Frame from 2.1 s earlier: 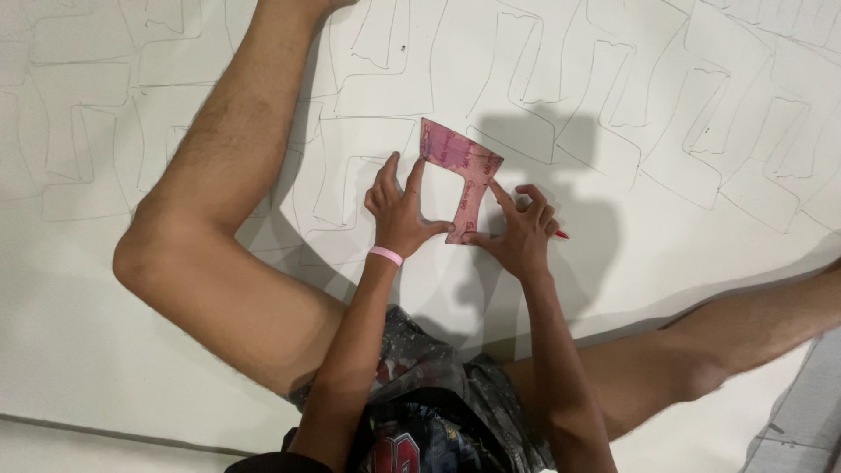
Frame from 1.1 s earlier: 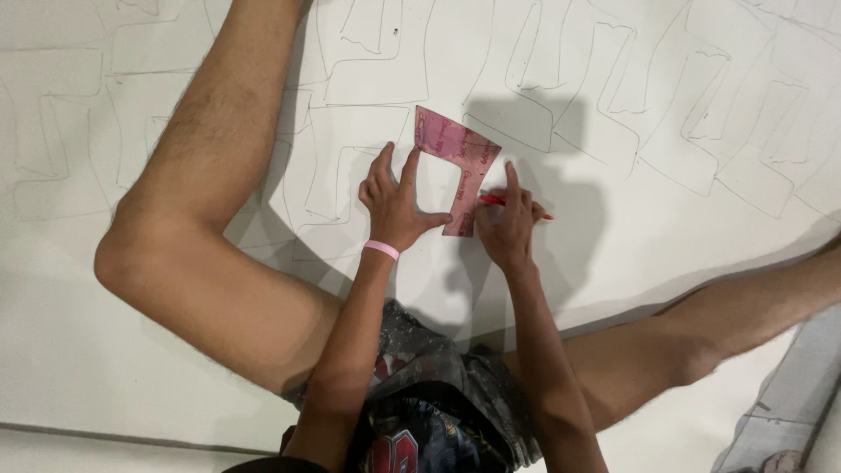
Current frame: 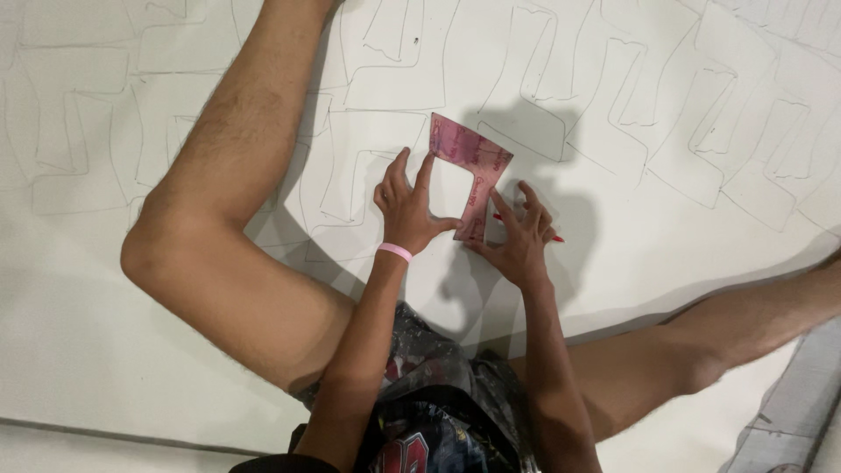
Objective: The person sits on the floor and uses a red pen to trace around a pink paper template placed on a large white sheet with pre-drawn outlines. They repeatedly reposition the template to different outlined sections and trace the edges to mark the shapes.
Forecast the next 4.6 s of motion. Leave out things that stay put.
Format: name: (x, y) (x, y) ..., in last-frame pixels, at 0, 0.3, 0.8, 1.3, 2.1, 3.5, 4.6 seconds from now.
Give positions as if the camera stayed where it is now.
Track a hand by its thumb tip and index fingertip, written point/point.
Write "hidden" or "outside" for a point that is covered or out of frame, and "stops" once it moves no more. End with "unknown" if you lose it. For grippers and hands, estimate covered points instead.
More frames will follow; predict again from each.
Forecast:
red pen: (527, 227) (527, 228) (531, 227) (484, 215) (528, 239) (487, 222) (456, 116)
left hand: (463, 227)/(431, 155) (462, 227)/(430, 154) (467, 211)/(479, 164) (511, 233)/(522, 210) (469, 236)/(473, 175) (507, 237)/(525, 208) (501, 217)/(503, 183)
right hand: (467, 249)/(492, 194) (464, 246)/(491, 194) (482, 233)/(507, 189) (486, 234)/(469, 232) (483, 250)/(500, 211) (500, 239)/(478, 239) (464, 135)/(446, 115)

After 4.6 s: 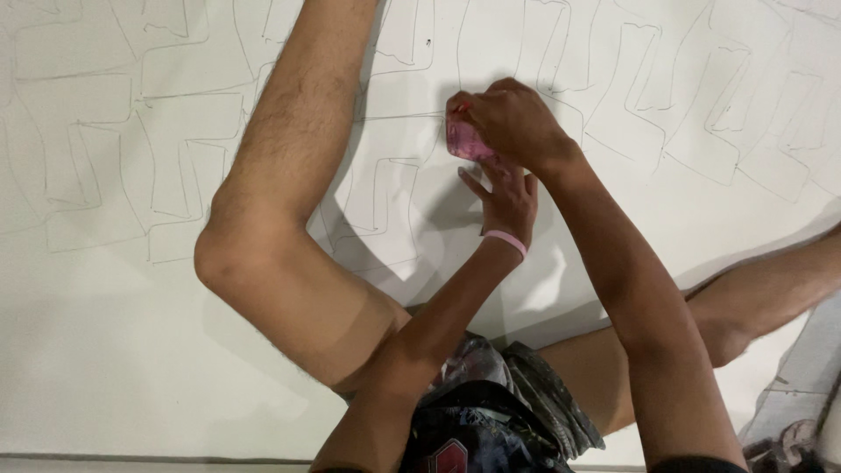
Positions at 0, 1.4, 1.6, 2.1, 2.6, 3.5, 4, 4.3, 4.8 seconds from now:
pink L-shaped paper template: (495, 160) (492, 164) (495, 165) (495, 165) (495, 164) (457, 231) (451, 227) stops
red pen: (467, 109) (541, 170) (558, 170) (519, 245) (506, 254) (532, 251) (534, 267) stops
left hand: (513, 205)/(513, 171) (481, 212)/(491, 169) (484, 215)/(493, 170) (478, 194)/(492, 170) (482, 212)/(495, 173) (470, 223)/(439, 189) (426, 245)/(441, 191) stops
right hand: (475, 128)/(456, 110) (538, 172)/(539, 156) (552, 172)/(553, 158) (524, 238)/(513, 220) (509, 250)/(497, 241) (515, 266)/(527, 244) (492, 281)/(502, 247) stops

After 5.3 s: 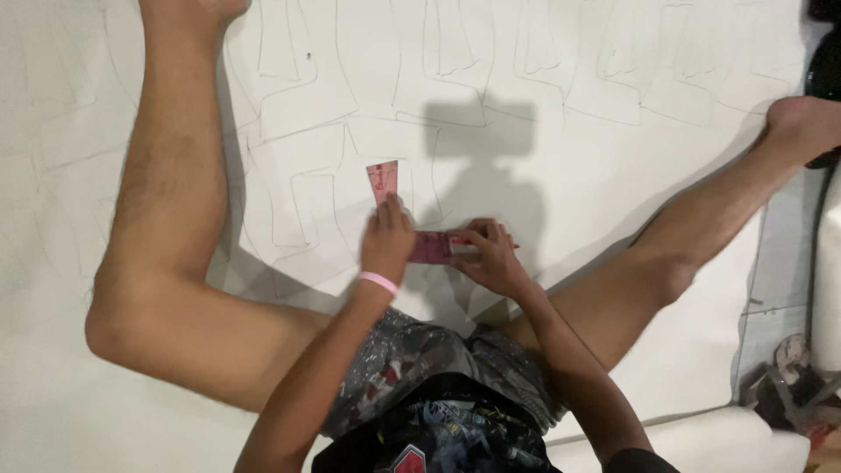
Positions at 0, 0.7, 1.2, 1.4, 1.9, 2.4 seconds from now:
red pen: (484, 243) (394, 238) (396, 163) (406, 164) (424, 201) (470, 278)
left hand: (393, 228)/(394, 203) (399, 244)/(417, 206) (391, 239)/(412, 195) (418, 221)/(412, 199) (385, 215)/(388, 213) (382, 217)/(388, 217)
right hand: (457, 255)/(458, 226) (397, 253)/(392, 250) (394, 179)/(386, 168) (399, 168)/(393, 162) (432, 197)/(414, 193) (469, 279)/(461, 269)

